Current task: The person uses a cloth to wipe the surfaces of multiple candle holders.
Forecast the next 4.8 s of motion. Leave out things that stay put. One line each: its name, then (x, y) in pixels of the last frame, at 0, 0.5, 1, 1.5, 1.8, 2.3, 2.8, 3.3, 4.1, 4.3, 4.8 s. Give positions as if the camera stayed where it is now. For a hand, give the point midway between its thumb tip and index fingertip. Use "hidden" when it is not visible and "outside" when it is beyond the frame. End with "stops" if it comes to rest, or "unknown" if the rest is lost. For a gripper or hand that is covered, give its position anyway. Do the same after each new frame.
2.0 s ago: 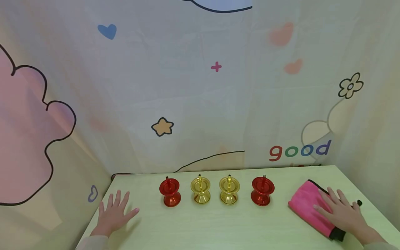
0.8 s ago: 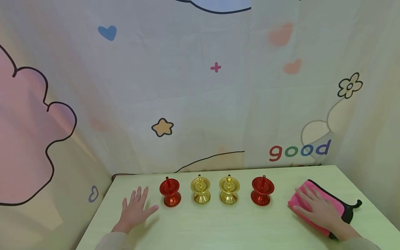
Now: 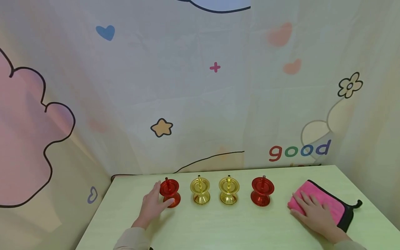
red metal candle holder: (170, 192) (170, 192) (170, 192) (169, 193) (166, 193) (167, 194) (172, 196) (182, 200) (205, 211) (211, 213) (218, 219)
pink cloth with black trim: (321, 209) (321, 209) (323, 207) (325, 205) (321, 200) (326, 208) (311, 208) (296, 208) (267, 210) (259, 210) (248, 210)
left hand: (171, 185) (172, 184) (172, 184) (173, 184) (170, 184) (171, 184) (177, 186) (188, 190) (210, 200) (216, 203) (223, 211)
right hand: (287, 198) (288, 199) (294, 198) (300, 193) (307, 189) (314, 182) (304, 179) (288, 178) (262, 179) (255, 180) (241, 180)

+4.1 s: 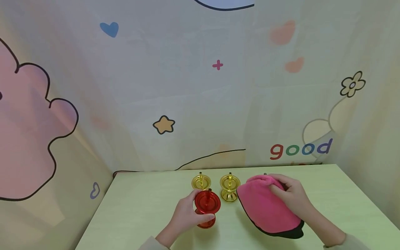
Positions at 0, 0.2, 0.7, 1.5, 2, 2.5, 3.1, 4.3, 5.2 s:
red metal candle holder: (207, 208) (212, 210) (219, 215) (220, 208) (220, 206) (222, 209) (218, 209) (218, 207) (221, 209)
pink cloth with black trim: (268, 207) (260, 207) (250, 206) (248, 213) (250, 221) (248, 227) (253, 214) (245, 218) (246, 226)
left hand: (212, 197) (217, 200) (224, 208) (226, 201) (226, 201) (230, 204) (225, 203) (225, 202) (228, 203)
right hand: (264, 177) (257, 177) (242, 177) (234, 189) (232, 194) (235, 197) (237, 190) (224, 202) (227, 202)

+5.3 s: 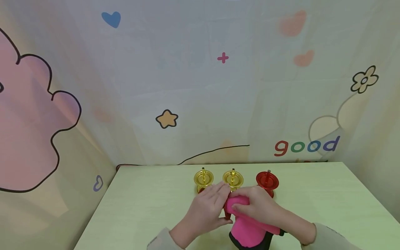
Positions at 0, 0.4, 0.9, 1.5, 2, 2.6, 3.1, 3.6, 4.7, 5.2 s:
red metal candle holder: (226, 207) (221, 214) (222, 211) (221, 204) (219, 206) (217, 206) (219, 205) (211, 199) (214, 197) (221, 203)
pink cloth with black trim: (249, 224) (248, 232) (246, 226) (246, 221) (246, 223) (244, 224) (244, 220) (253, 209) (236, 218) (241, 219)
left hand: (231, 200) (231, 208) (229, 204) (228, 199) (229, 202) (226, 200) (226, 198) (218, 191) (222, 187) (226, 193)
right hand: (230, 198) (229, 208) (227, 200) (226, 196) (225, 199) (224, 200) (224, 194) (238, 178) (226, 189) (227, 189)

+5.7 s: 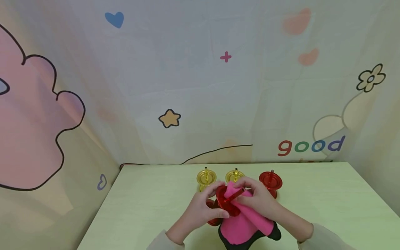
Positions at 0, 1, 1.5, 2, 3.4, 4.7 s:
red metal candle holder: (223, 205) (225, 199) (226, 196) (227, 199) stops
right hand: (232, 189) (234, 185) (236, 181) (235, 185) (237, 181) (238, 184)

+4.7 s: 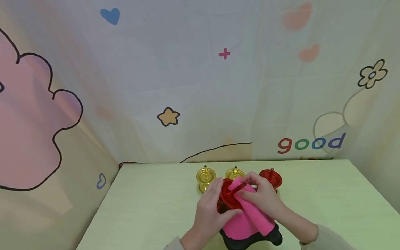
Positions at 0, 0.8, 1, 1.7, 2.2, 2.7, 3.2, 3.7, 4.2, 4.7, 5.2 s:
red metal candle holder: (228, 198) (225, 202) (221, 196) (221, 195) (225, 199) (228, 203) (232, 208) (226, 199) (231, 205) (225, 199) (227, 200)
pink cloth with black trim: (248, 217) (252, 198) (251, 201) (244, 220) (248, 222) (252, 223) (255, 226) (250, 222) stops
left hand: (233, 190) (227, 188) (222, 182) (221, 181) (225, 185) (225, 186) (229, 188) (224, 184) (230, 188) (228, 187) (224, 183)
right hand: (237, 183) (247, 174) (248, 176) (237, 189) stops

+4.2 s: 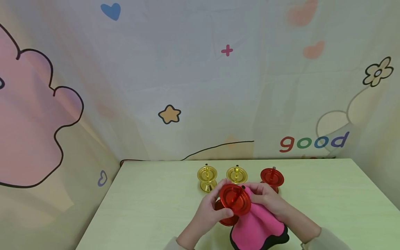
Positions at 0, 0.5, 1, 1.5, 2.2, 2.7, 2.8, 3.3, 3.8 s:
red metal candle holder: (233, 204) (227, 198) (229, 199) (229, 200) (225, 195) (229, 205) (229, 201) (225, 196) (214, 191)
pink cloth with black trim: (257, 225) (253, 223) (255, 223) (254, 222) (249, 221) (254, 224) (253, 222) (250, 221) (252, 219)
left hand: (232, 188) (230, 186) (225, 182) (224, 180) (226, 179) (228, 185) (226, 182) (227, 183) (212, 177)

